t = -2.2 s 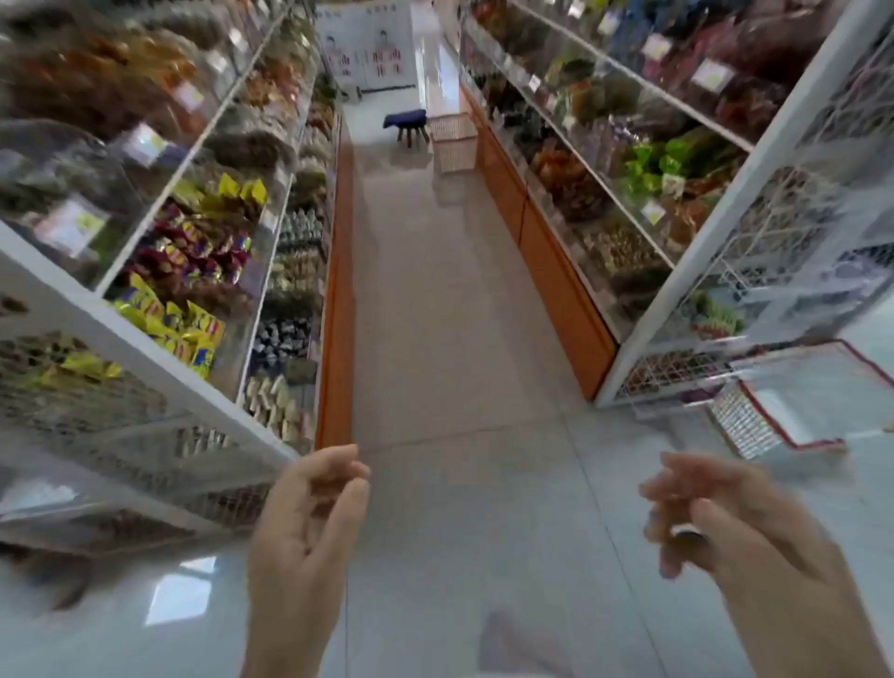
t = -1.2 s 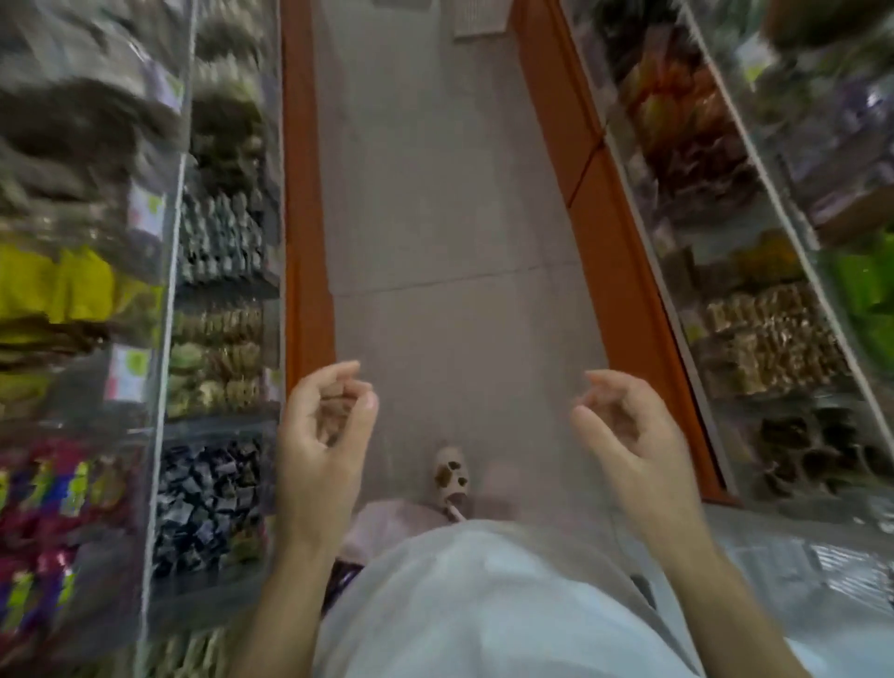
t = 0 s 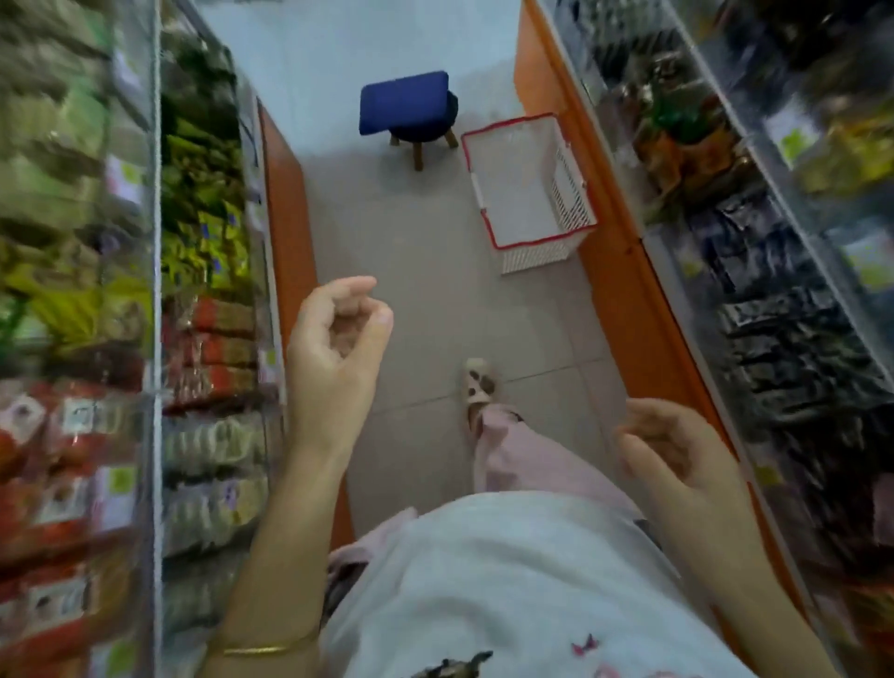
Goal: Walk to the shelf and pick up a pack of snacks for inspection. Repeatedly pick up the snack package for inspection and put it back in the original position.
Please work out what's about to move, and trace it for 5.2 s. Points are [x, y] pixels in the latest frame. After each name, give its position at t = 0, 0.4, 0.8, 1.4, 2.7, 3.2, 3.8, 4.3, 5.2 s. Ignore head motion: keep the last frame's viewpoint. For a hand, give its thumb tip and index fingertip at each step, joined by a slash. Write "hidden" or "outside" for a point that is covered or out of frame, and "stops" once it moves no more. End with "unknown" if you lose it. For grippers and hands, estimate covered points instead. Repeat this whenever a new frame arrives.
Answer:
left hand: [379, 310]/[373, 280] [328, 25]/[320, 11] outside outside outside outside outside outside outside
right hand: [615, 438]/[622, 409] outside outside outside outside outside outside outside outside

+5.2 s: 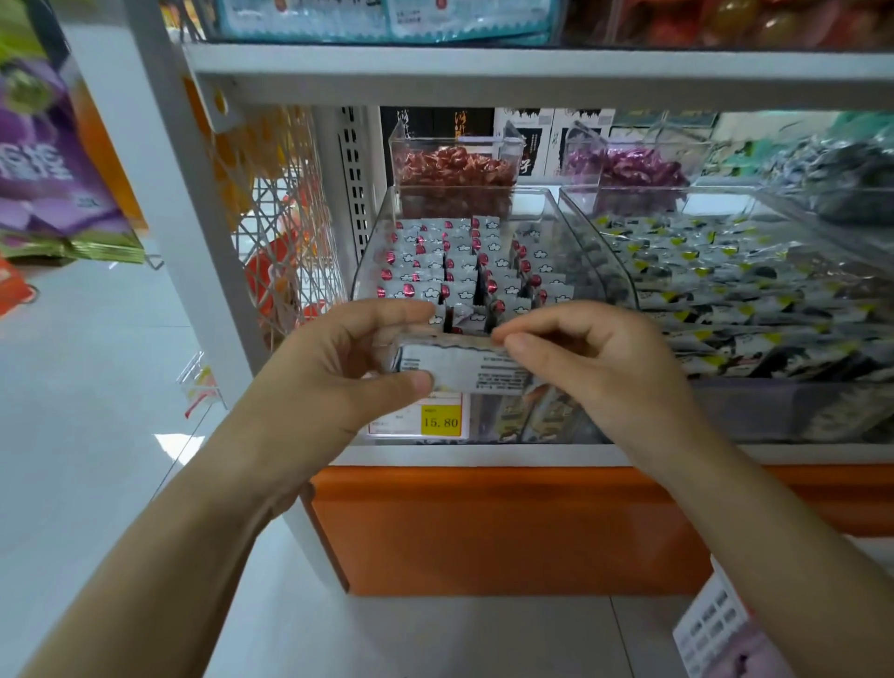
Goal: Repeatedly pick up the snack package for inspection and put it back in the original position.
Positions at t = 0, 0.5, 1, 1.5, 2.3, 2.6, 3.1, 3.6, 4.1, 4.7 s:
small white and yellow snack pack: [461, 365] [462, 366] [448, 384] [471, 392] [440, 323] [430, 306] [386, 344] [393, 364] stops
small white and yellow snack pack: hidden hidden hidden hidden hidden hidden hidden [379, 340] [449, 288] [481, 314]
left hand: [440, 386]/[448, 310] [450, 389]/[462, 323] [416, 340]/[437, 355] [428, 363]/[455, 358] [399, 337]/[414, 290] [395, 397]/[359, 267] [404, 409]/[359, 264] [398, 400]/[364, 265] [396, 295]/[382, 242] [405, 291]/[417, 301]
right hand: [502, 340]/[488, 331] [489, 330]/[494, 344] [493, 343]/[481, 347] [520, 349]/[512, 355] [511, 318]/[490, 281] [457, 272]/[451, 272] [352, 353]/[376, 331] [359, 334]/[372, 329] [527, 251]/[514, 255] [555, 289]/[559, 309]

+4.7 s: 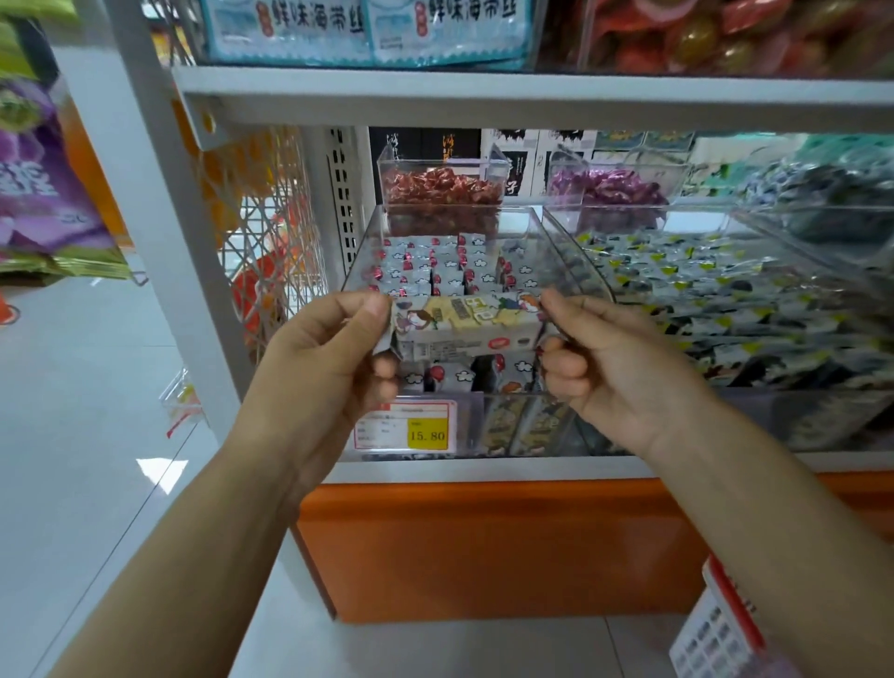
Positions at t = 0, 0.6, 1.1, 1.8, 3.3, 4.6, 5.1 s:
small white and yellow snack pack: [465, 326] [468, 318] [462, 327] [460, 359] [459, 297] [403, 353] [403, 353]
small white and yellow snack pack: hidden hidden hidden hidden hidden [384, 270] [451, 314]
left hand: [390, 303]/[402, 313] [393, 295]/[423, 320] [421, 344]/[427, 283] [421, 321]/[435, 336] [370, 360]/[368, 350] [331, 324]/[354, 296] [402, 301]/[410, 296]
right hand: [538, 300]/[542, 320] [543, 296]/[540, 303] [509, 313]/[500, 302] [496, 318]/[498, 338] [489, 280]/[490, 270] [407, 221]/[406, 230] [525, 298]/[513, 303]

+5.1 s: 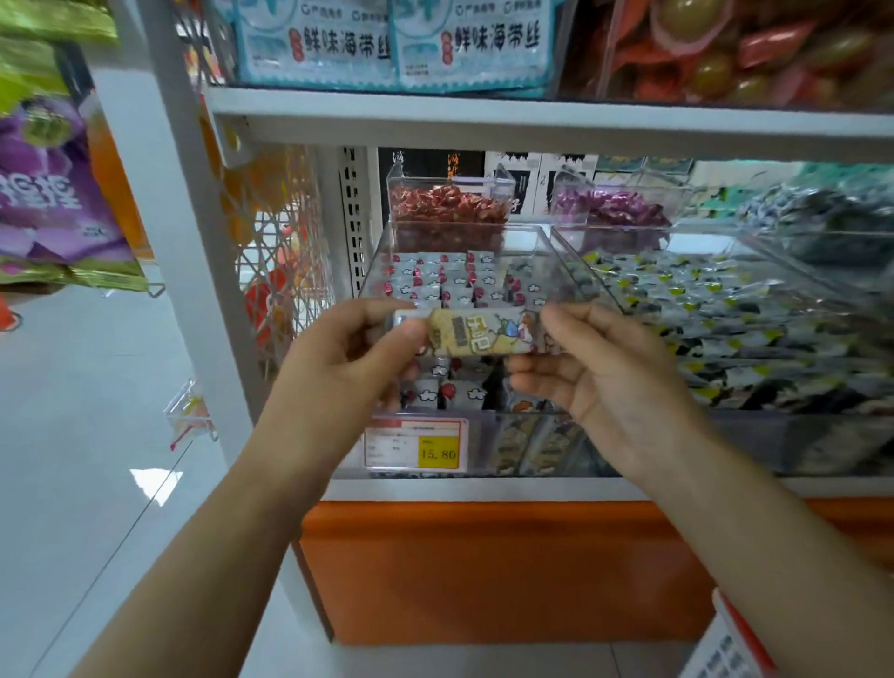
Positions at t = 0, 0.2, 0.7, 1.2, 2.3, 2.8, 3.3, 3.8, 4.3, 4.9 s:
small white and yellow snack pack: [468, 333] [478, 331] [478, 329] [469, 333] [470, 335] [476, 325] [485, 330] [498, 362] [471, 350] [425, 300]
left hand: [420, 319]/[427, 313] [411, 304]/[432, 323] [402, 305]/[428, 309] [396, 299]/[428, 322] [402, 312]/[388, 323] [414, 301]/[419, 291] [454, 350]/[455, 278] [477, 364]/[483, 308] [420, 311]/[440, 326] [399, 377]/[390, 347]
right hand: [542, 318]/[529, 323] [553, 319]/[540, 328] [556, 322]/[549, 323] [537, 328]/[529, 338] [540, 328]/[530, 334] [549, 333]/[538, 311] [540, 329]/[526, 291] [539, 321]/[527, 339] [506, 355]/[492, 309] [417, 275]/[438, 265]

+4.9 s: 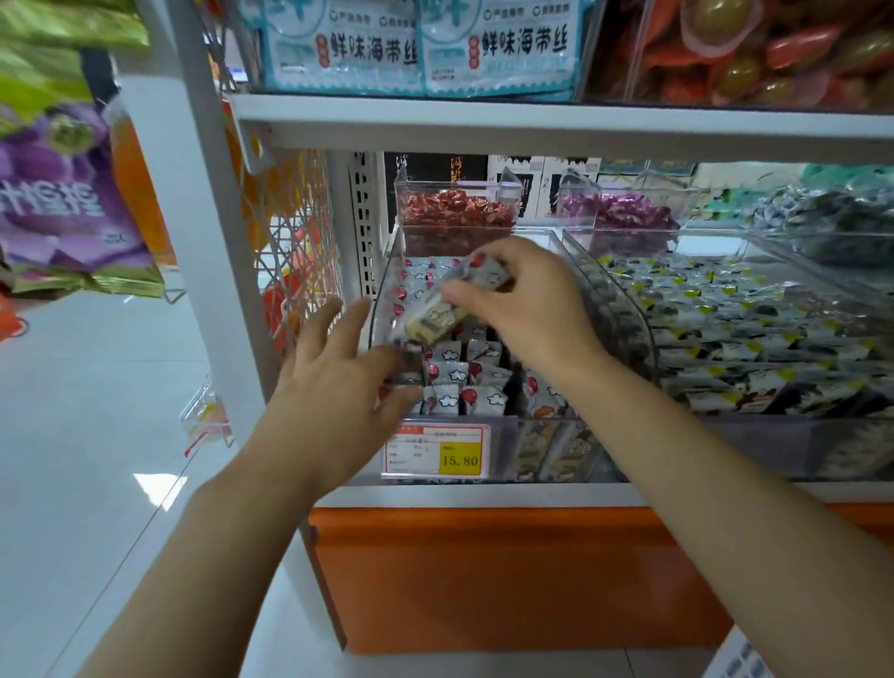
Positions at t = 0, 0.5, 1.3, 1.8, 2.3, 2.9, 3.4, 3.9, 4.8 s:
small white and yellow snack pack: [447, 305] [401, 349] [401, 349] hidden hidden hidden hidden hidden hidden
small white and yellow snack pack: hidden hidden [437, 275] [537, 337] [530, 332] [527, 329] [521, 328] [502, 321] [523, 364]
left hand: [419, 382]/[408, 352] [406, 369]/[384, 291] [382, 327]/[368, 269] [465, 332]/[481, 331] [445, 318]/[469, 355] [478, 329]/[474, 310] [466, 320]/[461, 325] [415, 309]/[427, 328] [490, 355]/[490, 306]
right hand: [437, 280]/[459, 269] [405, 331]/[385, 333] [464, 223]/[464, 228] [609, 304]/[599, 313] [604, 304]/[604, 323] [593, 312]/[593, 326] [593, 318]/[589, 340] [586, 324]/[575, 313] [553, 343]/[548, 304]

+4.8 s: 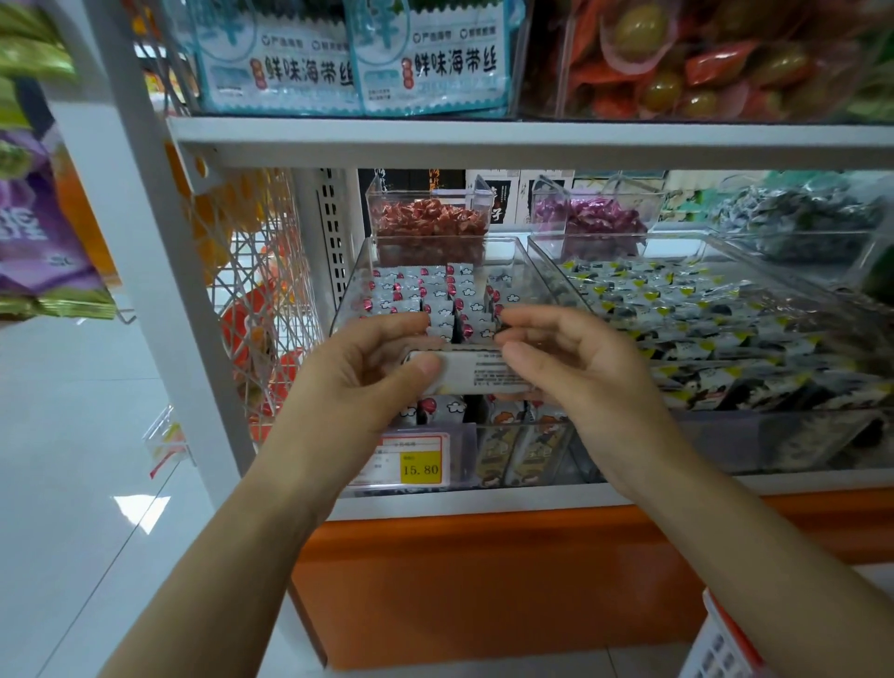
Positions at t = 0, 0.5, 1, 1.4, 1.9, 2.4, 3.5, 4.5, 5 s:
small white and yellow snack pack: [472, 372] [484, 376] [442, 302] [383, 268] [371, 337] hidden hidden hidden hidden
small white and yellow snack pack: hidden hidden hidden hidden hidden hidden [466, 347] [486, 340] [460, 330]
left hand: [435, 365]/[439, 316] [452, 368]/[459, 323] [359, 340]/[352, 291] [390, 362]/[334, 280] [394, 367]/[333, 286] [398, 367]/[339, 284] [379, 329]/[410, 346] [422, 343]/[433, 324] [381, 327]/[402, 331]
right hand: [502, 350]/[495, 313] [513, 334]/[514, 324] [454, 292]/[462, 264] [366, 252]/[380, 221] [359, 333]/[371, 343] [359, 324]/[362, 316] [536, 325]/[537, 341] [546, 314]/[537, 323] [535, 324]/[512, 305]

